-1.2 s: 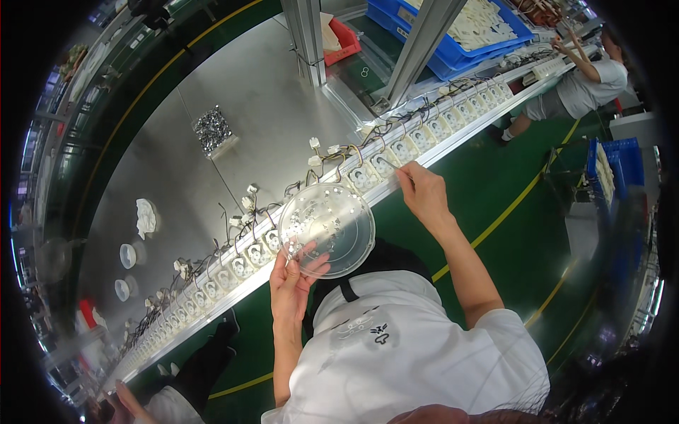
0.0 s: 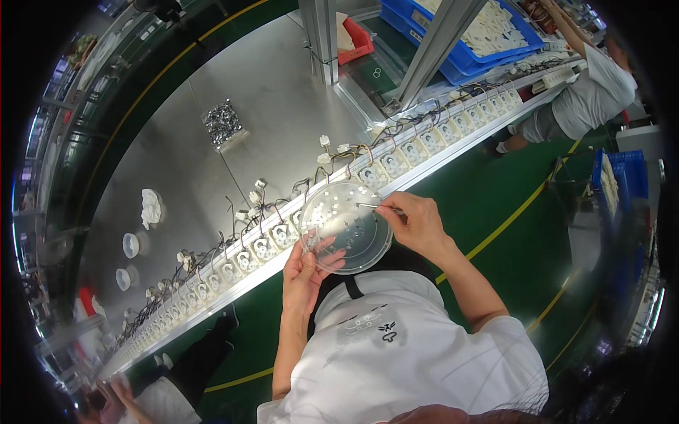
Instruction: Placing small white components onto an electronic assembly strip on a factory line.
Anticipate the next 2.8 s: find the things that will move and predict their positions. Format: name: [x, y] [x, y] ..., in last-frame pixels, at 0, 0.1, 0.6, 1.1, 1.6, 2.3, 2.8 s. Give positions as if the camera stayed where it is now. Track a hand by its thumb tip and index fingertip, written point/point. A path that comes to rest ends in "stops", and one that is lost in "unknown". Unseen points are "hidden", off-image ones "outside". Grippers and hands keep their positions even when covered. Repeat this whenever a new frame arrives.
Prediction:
metal tweezers: [379, 207] [387, 196] [419, 155] [424, 160] [386, 202] [404, 185] [439, 146]
right hand: [383, 210]/[386, 207] [391, 198]/[394, 197] [425, 161]/[430, 164] [427, 166]/[432, 166] [391, 207]/[394, 201] [406, 188]/[410, 186] [445, 151]/[448, 154]

